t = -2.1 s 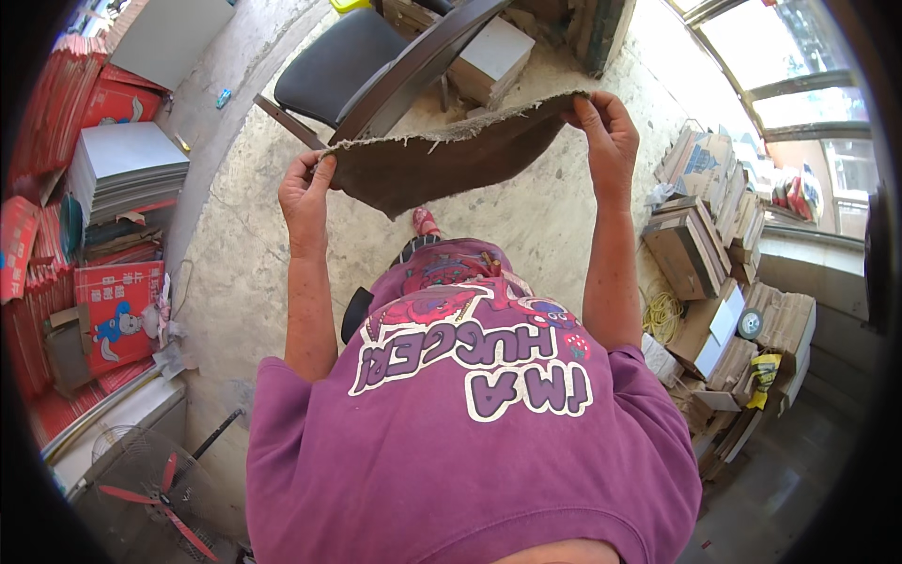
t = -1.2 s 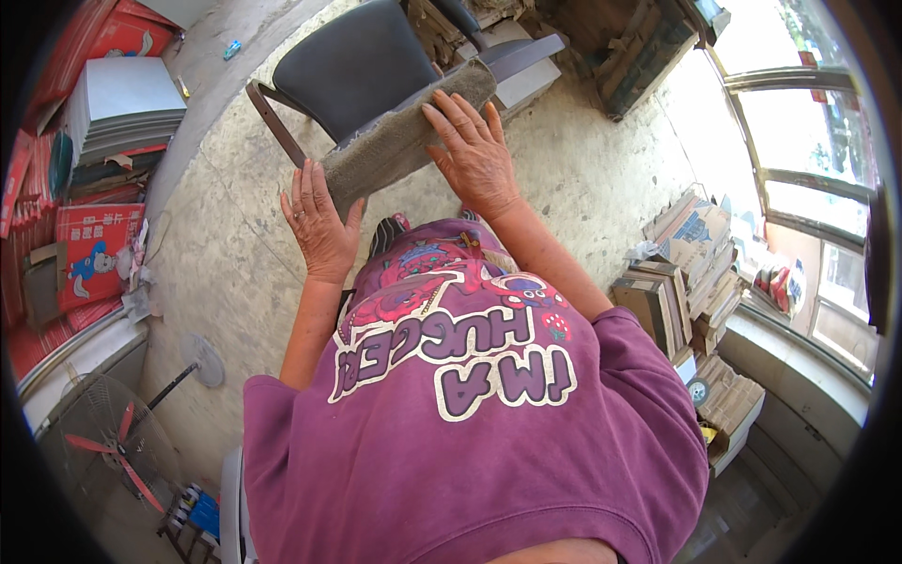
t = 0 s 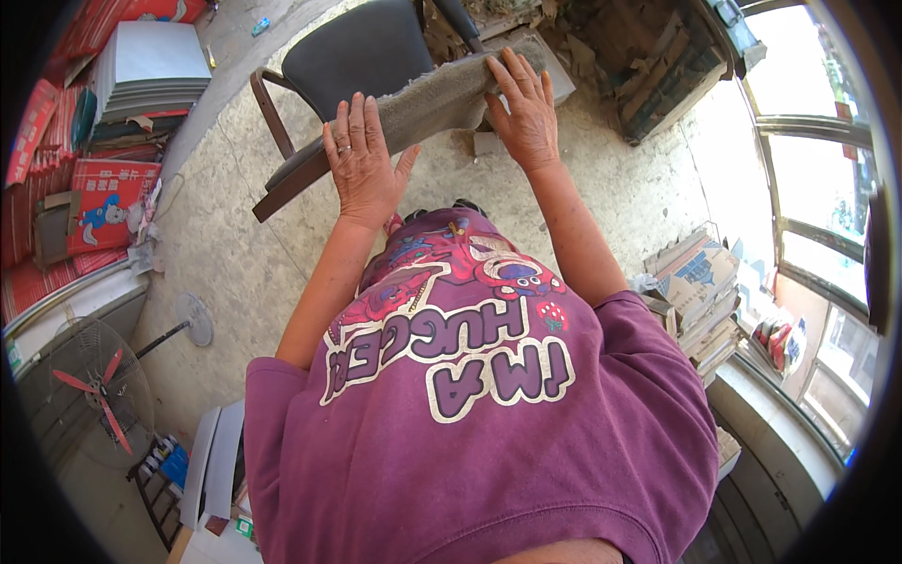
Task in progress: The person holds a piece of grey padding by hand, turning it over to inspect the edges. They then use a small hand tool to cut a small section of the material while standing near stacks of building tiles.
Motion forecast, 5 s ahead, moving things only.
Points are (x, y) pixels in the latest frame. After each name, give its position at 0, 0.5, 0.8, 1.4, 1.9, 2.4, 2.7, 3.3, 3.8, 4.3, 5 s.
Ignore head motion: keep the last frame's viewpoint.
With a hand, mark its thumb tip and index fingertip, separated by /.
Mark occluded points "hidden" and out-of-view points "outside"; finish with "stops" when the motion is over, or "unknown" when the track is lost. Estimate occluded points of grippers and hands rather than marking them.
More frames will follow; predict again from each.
grey frayed padding cloth: (434, 103) (459, 90) (453, 90) (434, 100) (368, 138) (324, 168) (312, 176) (299, 184) (303, 186) (331, 161) (426, 105)
left hand: (416, 145)/(372, 99) (445, 136)/(404, 84) (440, 136)/(405, 83) (410, 157)/(378, 102) (351, 185)/(312, 144) (309, 201)/(274, 175) (292, 207)/(264, 187) (277, 218)/(259, 199) (262, 224)/(256, 212) (277, 204)/(272, 192) (362, 128)/(365, 117)
right hand: (495, 96)/(496, 60) (511, 84)/(511, 53) (511, 87)/(513, 51) (485, 105)/(496, 66) (429, 145)/(419, 104) (382, 180)/(353, 150) (359, 189)/(330, 169) (333, 202)/(307, 186) (348, 184)/(322, 164) (398, 152)/(376, 125) (496, 101)/(494, 63)

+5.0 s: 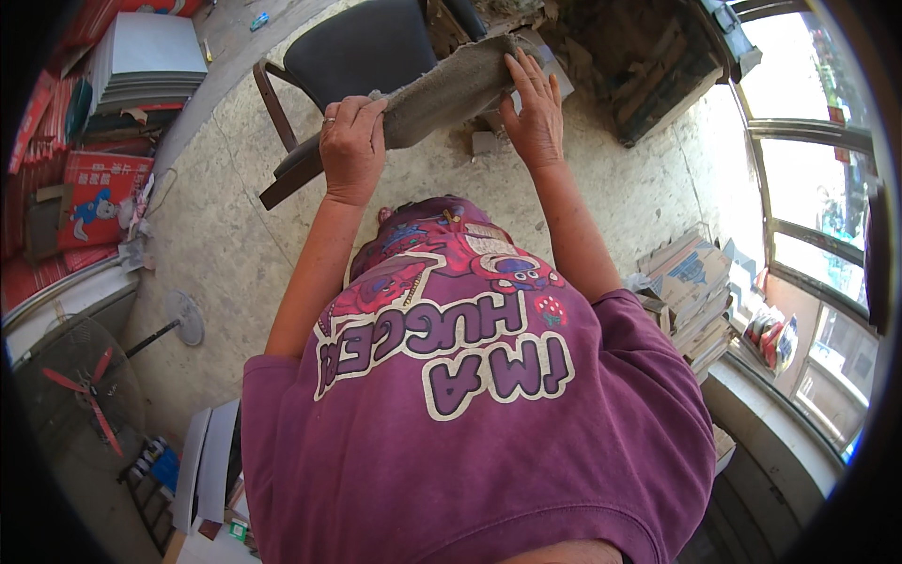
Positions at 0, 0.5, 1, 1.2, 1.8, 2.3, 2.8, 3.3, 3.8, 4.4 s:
grey frayed padding cloth: (444, 94) (492, 75) (450, 95) (416, 111) (331, 156) (320, 160) (352, 144) (409, 117) (423, 110) (419, 112)
left hand: (379, 114)/(384, 102) (442, 83)/(448, 77) (386, 110)/(389, 101) (353, 132)/(353, 122) (271, 195)/(267, 186) (272, 194)/(270, 185) (293, 173)/(293, 164) (339, 137)/(340, 128) (355, 132)/(355, 120) (344, 151)/(342, 135)
right hand: (510, 95)/(511, 57) (538, 77)/(547, 44) (510, 100)/(517, 62) (486, 111)/(487, 72) (388, 165)/(366, 130) (377, 168)/(353, 143) (414, 144)/(399, 113) (481, 118)/(474, 77) (499, 104)/(496, 60) (510, 98)/(503, 59)

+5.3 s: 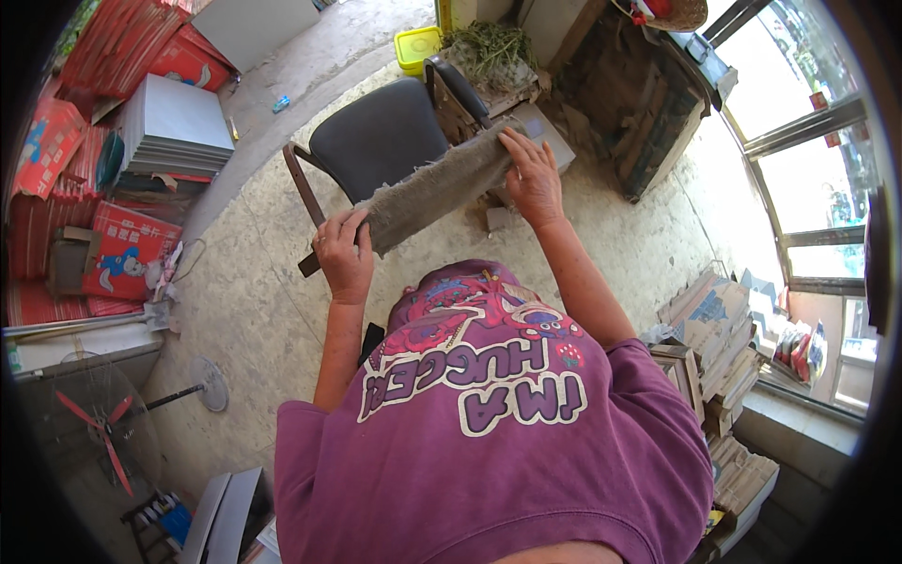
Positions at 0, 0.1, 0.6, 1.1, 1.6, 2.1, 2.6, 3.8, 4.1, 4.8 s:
grey frayed padding cloth: (437, 189) (433, 191) (431, 190) (432, 191) (433, 190) (437, 189) (437, 189) (443, 185) (459, 178) (459, 174)
left hand: (366, 225)/(365, 211) (360, 227)/(356, 215) (358, 227)/(345, 223) (360, 226)/(348, 223) (361, 226)/(356, 214) (363, 225)/(357, 215) (362, 224)/(357, 214) (370, 217)/(365, 212) (386, 206)/(381, 202) (389, 202)/(384, 200)
right hand: (518, 166)/(507, 136) (518, 159)/(508, 136) (516, 140)/(512, 131) (516, 138)/(516, 128) (517, 135)/(519, 126) (517, 137)/(522, 126) (521, 135)/(521, 126) (527, 131)/(532, 128) (538, 124)/(542, 122) (542, 130)/(547, 119)

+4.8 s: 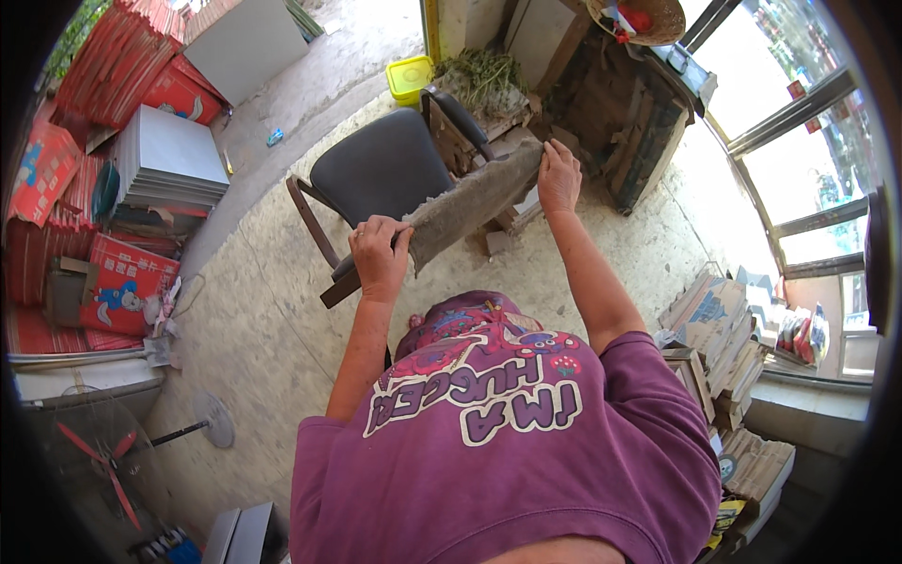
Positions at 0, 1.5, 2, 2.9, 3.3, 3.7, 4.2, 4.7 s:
grey frayed padding cloth: (472, 202) (402, 249) (388, 263) (417, 237) (468, 211) (490, 239) (576, 267) (609, 291)
left hand: (409, 231)/(404, 229) (326, 292)/(322, 290) (316, 299)/(315, 297) (333, 288)/(330, 284) (388, 243)/(386, 237) (439, 221)/(439, 216) (534, 250)/(535, 245) (571, 259)/(569, 257)
right hand: (545, 155)/(548, 144) (481, 216)/(479, 195) (458, 231)/(451, 215) (493, 207)/(488, 195) (539, 187)/(539, 176) (552, 257)/(552, 245) (608, 298)/(609, 293) (638, 320)/(640, 318)

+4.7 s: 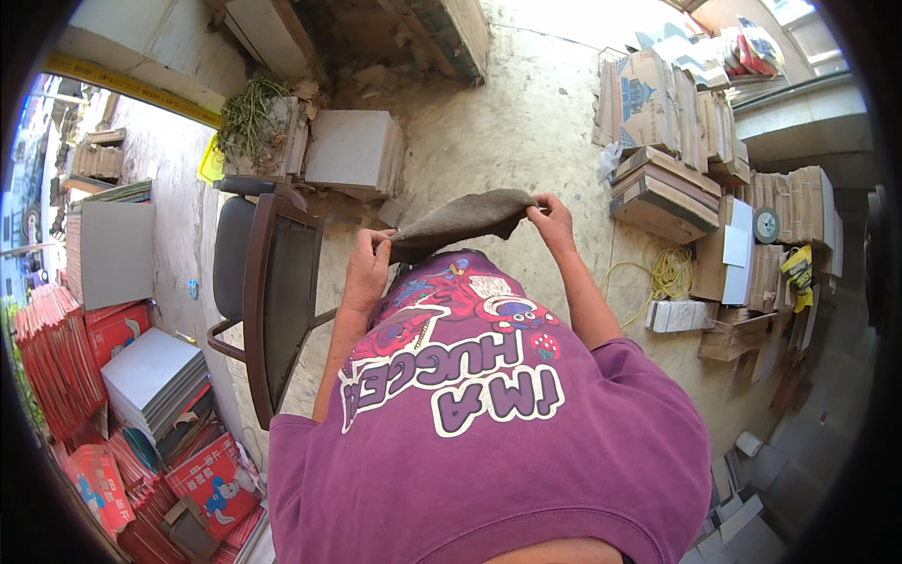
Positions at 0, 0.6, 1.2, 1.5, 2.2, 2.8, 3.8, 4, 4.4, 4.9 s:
grey frayed padding cloth: (462, 220) (494, 151) (513, 73) (535, 43) outside outside outside outside outside outside
left hand: (386, 241)/(384, 239) (425, 172)/(422, 172) (454, 111)/(453, 101) (482, 83)/(480, 75) (506, 25)/(499, 21) outside outside outside outside outside
right hand: (529, 208)/(532, 202) (550, 129)/(551, 125) (571, 53)/(573, 50) (581, 23)/(582, 20) outside outside outside outside outside outside

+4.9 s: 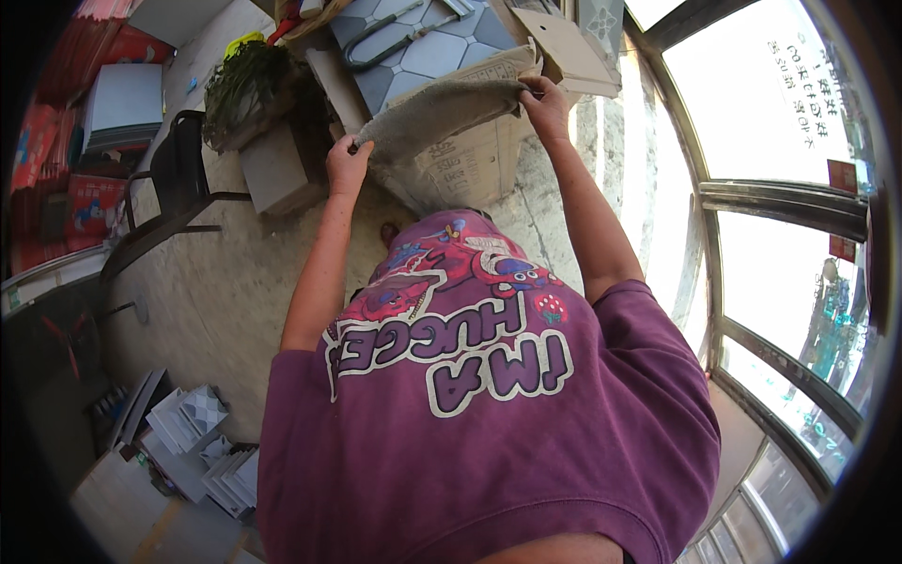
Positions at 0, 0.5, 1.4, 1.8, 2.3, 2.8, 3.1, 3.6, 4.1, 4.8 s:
grey frayed padding cloth: (440, 116) (446, 177) (390, 243) (371, 266) (375, 287) (412, 290) (412, 305) (416, 357) (424, 403) (367, 414)
left hand: (371, 143)/(362, 143) (367, 184)/(363, 185) (348, 286)/(347, 286) (357, 318)/(354, 316) (378, 341)/(376, 341) (430, 344)/(425, 347) (439, 356)/(437, 359) (450, 396)/(448, 396) (463, 421)/(463, 418) (418, 428)/(421, 426)
right hand: (525, 92)/(524, 82) (529, 138)/(527, 128) (447, 185)/(443, 174) (414, 207)/(404, 193) (387, 215)/(372, 206) (399, 213)/(385, 212) (392, 238)/(380, 239) (384, 303)/(373, 304) (375, 371)/(367, 371) (313, 389)/(310, 390)

